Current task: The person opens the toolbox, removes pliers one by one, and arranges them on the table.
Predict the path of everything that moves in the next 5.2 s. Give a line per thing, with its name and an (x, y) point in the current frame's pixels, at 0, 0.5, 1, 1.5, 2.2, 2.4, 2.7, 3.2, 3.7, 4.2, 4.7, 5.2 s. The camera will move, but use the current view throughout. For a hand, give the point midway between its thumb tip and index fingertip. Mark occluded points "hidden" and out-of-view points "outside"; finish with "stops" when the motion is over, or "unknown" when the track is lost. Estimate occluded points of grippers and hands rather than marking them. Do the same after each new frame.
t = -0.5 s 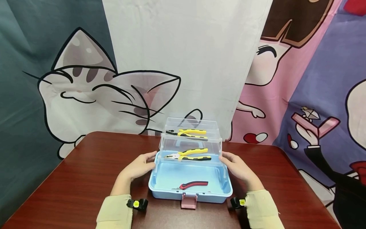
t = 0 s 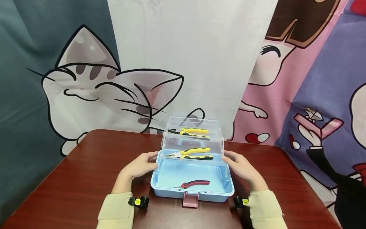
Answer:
right hand: (223, 155) (225, 149) (221, 141) (213, 138) (201, 138) (198, 138) (197, 137) (198, 137) (196, 134) stops

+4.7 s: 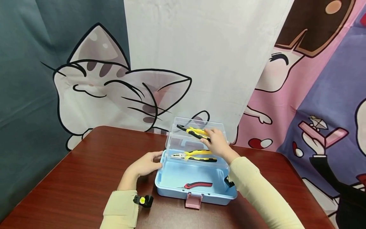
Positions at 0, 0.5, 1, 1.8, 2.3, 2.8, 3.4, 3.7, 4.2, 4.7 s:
yellow and black pliers: (195, 132) (195, 133) (196, 132) (197, 131) (197, 132) (200, 133) (203, 134) (207, 133) (213, 135) (218, 137)
right hand: (202, 134) (202, 134) (202, 135) (202, 138) (202, 139) (206, 139) (209, 142) (212, 142) (220, 143) (224, 145)

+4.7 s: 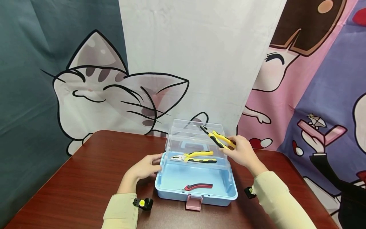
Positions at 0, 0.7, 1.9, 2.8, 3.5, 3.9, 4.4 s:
yellow and black pliers: (217, 137) (222, 139) (234, 145) (240, 148) (242, 151) (243, 154) (243, 156)
right hand: (223, 146) (229, 149) (239, 154) (246, 157) (249, 160) (249, 163) (249, 165)

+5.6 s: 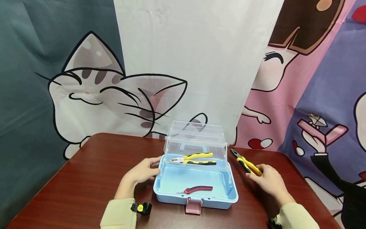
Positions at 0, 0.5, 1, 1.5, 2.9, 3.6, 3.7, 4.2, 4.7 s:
yellow and black pliers: (244, 162) (244, 165) (244, 167) (244, 168) (245, 171) (243, 171) (243, 171) (243, 172) (246, 180)
right hand: (252, 172) (253, 176) (253, 178) (252, 182) (250, 186) (251, 186) (252, 186) (250, 177) (248, 171)

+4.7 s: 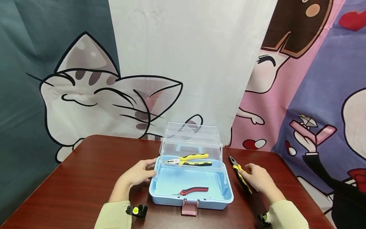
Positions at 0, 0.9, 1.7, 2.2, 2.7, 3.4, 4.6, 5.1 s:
right hand: (243, 171) (239, 164) (233, 161) (228, 159) (226, 159) (219, 157) (209, 158) (205, 158)

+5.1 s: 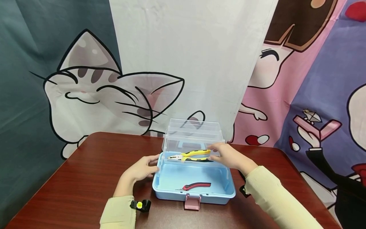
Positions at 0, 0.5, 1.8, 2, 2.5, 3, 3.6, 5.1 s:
yellow and black pliers: (190, 156) (190, 156) (191, 155) (191, 155) (194, 156) (195, 155) (199, 154) (212, 154)
right hand: (208, 155) (203, 156) (200, 156) (200, 156) (202, 162) (202, 160) (207, 160) (221, 161)

